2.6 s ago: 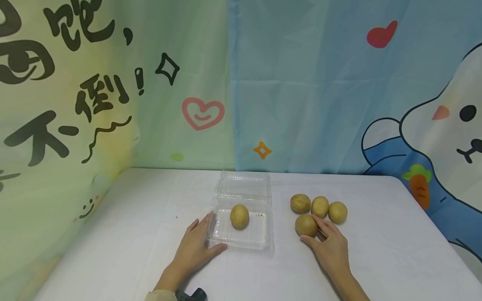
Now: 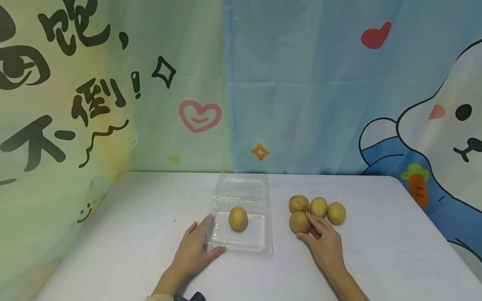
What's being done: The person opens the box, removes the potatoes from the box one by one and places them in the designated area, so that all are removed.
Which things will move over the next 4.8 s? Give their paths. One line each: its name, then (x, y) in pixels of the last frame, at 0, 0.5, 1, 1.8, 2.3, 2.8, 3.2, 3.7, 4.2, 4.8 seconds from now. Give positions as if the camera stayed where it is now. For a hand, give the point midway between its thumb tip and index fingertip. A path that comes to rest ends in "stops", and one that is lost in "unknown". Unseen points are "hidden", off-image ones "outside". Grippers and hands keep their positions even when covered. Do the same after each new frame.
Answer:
right hand: (306, 221) (307, 221) (308, 221) (309, 220) (292, 215) (258, 210) (244, 211) (241, 214) stops

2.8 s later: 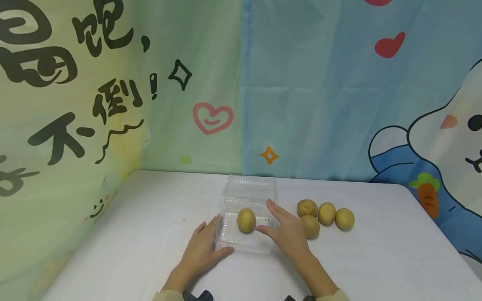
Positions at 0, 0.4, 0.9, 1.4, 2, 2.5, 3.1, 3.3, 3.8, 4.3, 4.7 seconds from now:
right hand: (267, 212) (253, 213) (250, 216) (250, 218) (250, 219) (250, 220) stops

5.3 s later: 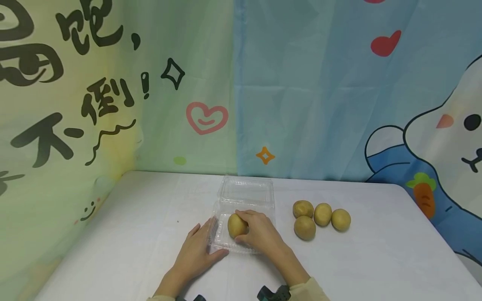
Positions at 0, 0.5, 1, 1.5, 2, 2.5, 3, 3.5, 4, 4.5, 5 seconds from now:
oval yellow potato: (237, 226) (238, 219) (242, 216) (258, 214) (286, 222) (307, 226) (324, 227) (327, 231) stops
right hand: (242, 222) (243, 217) (247, 214) (263, 212) (291, 220) (312, 224) (329, 224) (331, 227) stops

